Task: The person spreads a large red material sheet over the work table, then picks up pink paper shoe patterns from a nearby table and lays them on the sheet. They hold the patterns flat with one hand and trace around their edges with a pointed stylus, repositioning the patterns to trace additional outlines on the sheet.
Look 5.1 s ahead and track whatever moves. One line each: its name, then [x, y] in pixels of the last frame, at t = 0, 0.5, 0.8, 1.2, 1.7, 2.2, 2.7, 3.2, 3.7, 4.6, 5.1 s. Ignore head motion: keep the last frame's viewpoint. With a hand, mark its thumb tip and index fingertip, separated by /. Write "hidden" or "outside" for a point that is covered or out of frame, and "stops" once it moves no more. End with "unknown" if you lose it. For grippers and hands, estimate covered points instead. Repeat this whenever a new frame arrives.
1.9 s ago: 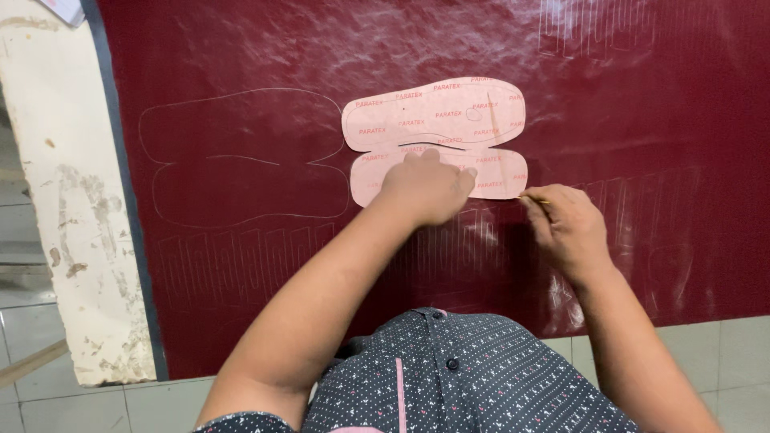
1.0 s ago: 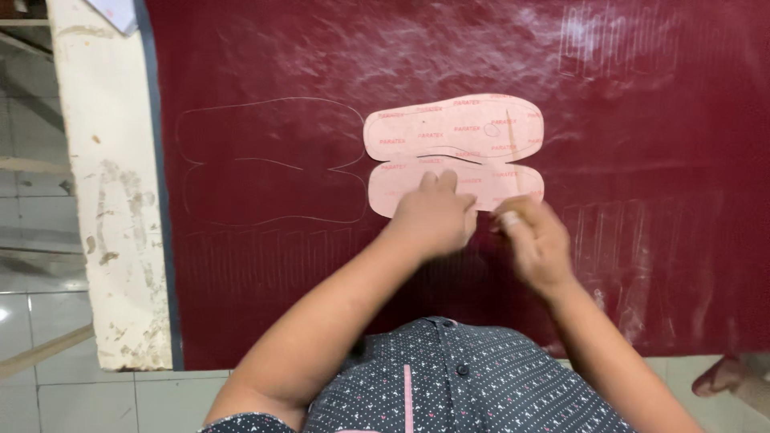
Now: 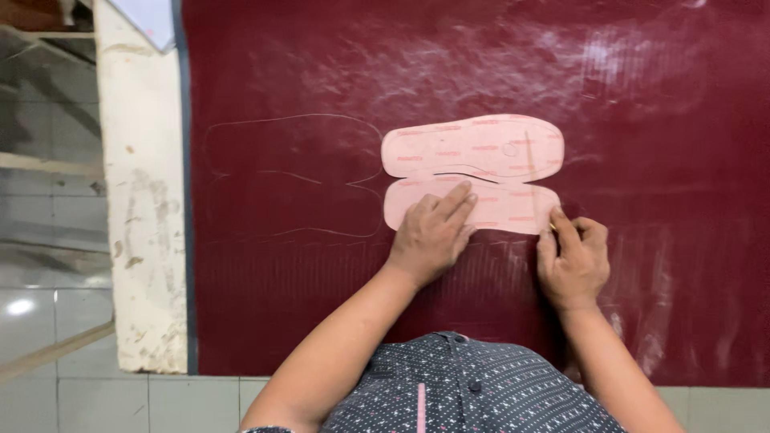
thin brass pointed stylus: [552, 225] [551, 228] [551, 228] [554, 226] [515, 153] [420, 123] [417, 119] [429, 116] [521, 111] [555, 154] [578, 178]
right hand: [545, 232]/[554, 212] [543, 234]/[554, 214] [542, 234]/[554, 214] [545, 235]/[556, 214] [508, 158]/[503, 150] [422, 123]/[415, 120] [411, 121]/[409, 119] [416, 121]/[420, 116] [502, 111]/[508, 110] [540, 154]/[540, 152] [570, 174]/[571, 171]

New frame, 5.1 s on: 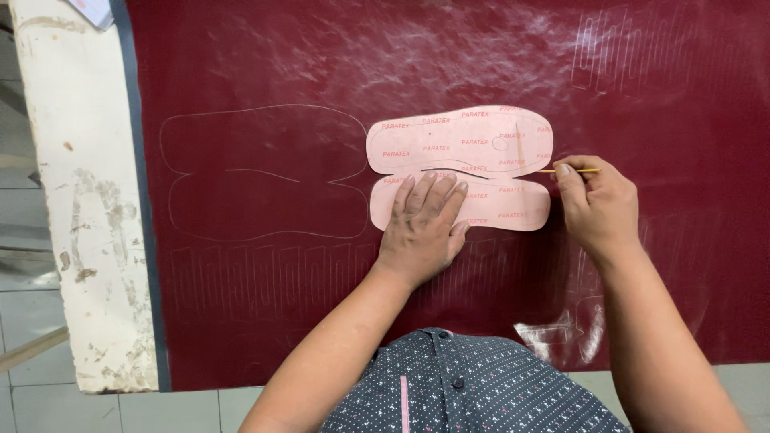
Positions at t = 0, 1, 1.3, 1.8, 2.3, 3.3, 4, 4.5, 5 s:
thin brass pointed stylus: [569, 171] [522, 185] [510, 184] [459, 177] [413, 176] [552, 202] [549, 206] [547, 206] [505, 160]
left hand: [465, 227]/[463, 186] [462, 228]/[460, 185] [462, 227]/[460, 185] [459, 224]/[452, 200] [457, 229]/[446, 181] [464, 228]/[458, 185] stops
right hand: [561, 167]/[562, 163] [510, 185]/[512, 179] [499, 185]/[502, 178] [447, 181]/[445, 170] [403, 182]/[400, 175] [529, 211]/[552, 186] [533, 207]/[547, 189] [532, 207]/[545, 189] [502, 166]/[495, 159]

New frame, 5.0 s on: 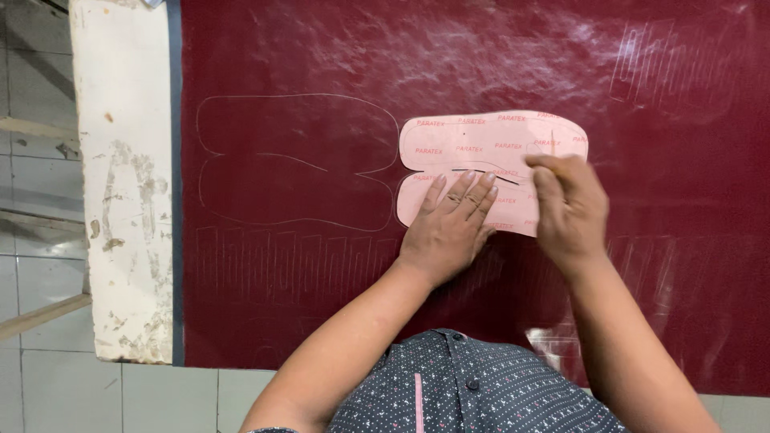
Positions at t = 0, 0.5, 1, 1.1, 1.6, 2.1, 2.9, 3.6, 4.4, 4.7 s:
pink paper double-sole shoe pattern: [492, 173] [494, 171] [494, 171] [493, 172] [494, 172] [490, 175] [485, 177] [467, 251] [384, 278] [426, 266]
thin brass pointed stylus: [544, 165] [438, 112] [411, 135] [409, 141] [430, 163] [636, 140] [603, 176] [595, 248] [580, 263] [577, 264]
left hand: [491, 231]/[491, 189] [490, 229]/[485, 198] [493, 227]/[488, 195] [492, 222]/[491, 196] [488, 229]/[484, 197] [492, 233]/[502, 197] [489, 234]/[497, 198] [458, 296]/[467, 266] [379, 325]/[383, 293] [419, 313]/[426, 277]
right hand: [539, 171]/[533, 164] [425, 117]/[427, 108] [406, 142]/[405, 131] [402, 147]/[406, 140] [428, 167]/[428, 159] [632, 131]/[627, 124] [591, 172]/[596, 168] [595, 253]/[595, 238] [571, 258]/[583, 243] [569, 257]/[581, 242]

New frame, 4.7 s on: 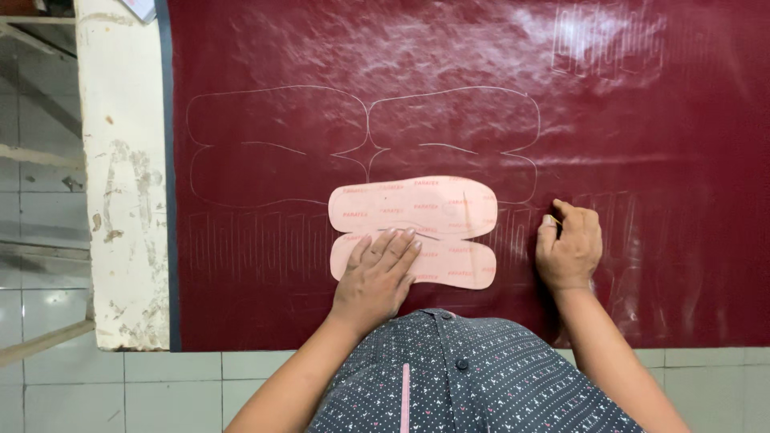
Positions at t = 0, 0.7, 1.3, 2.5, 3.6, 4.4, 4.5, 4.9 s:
pink paper double-sole shoe pattern: [414, 233] [427, 230] [645, 146] [623, 134] [617, 131] stops
thin brass pointed stylus: [555, 221] [509, 255] [742, 195] [719, 174] [708, 173] stops
left hand: [411, 278]/[415, 244] [442, 281]/[439, 240] [522, 234]/[514, 206] [546, 188]/[533, 157] stops
right hand: [547, 217]/[556, 201] [492, 262]/[494, 268] [710, 194]/[722, 178] [688, 180]/[693, 156] stops

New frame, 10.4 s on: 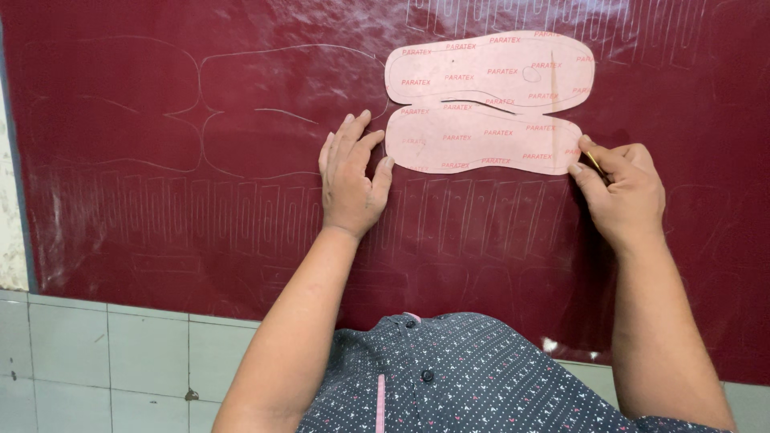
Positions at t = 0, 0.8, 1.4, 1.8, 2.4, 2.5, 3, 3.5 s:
thin brass pointed stylus: [594, 164] [587, 162] [543, 133] [507, 109] [386, 145] [386, 126] [425, 87] [457, 93]
left hand: [389, 162]/[382, 135] [388, 161]/[391, 142] [481, 198]/[477, 154] [496, 205]/[492, 149] [500, 201]/[473, 158] [498, 204]/[474, 166] [493, 198]/[496, 150] [492, 201]/[496, 150]
right hand: [573, 171]/[583, 143] [570, 170]/[580, 145] [569, 164]/[575, 144] [507, 119]/[502, 111] [377, 136]/[386, 131] [382, 124]/[390, 121] [424, 83]/[430, 82] [460, 86]/[466, 81]

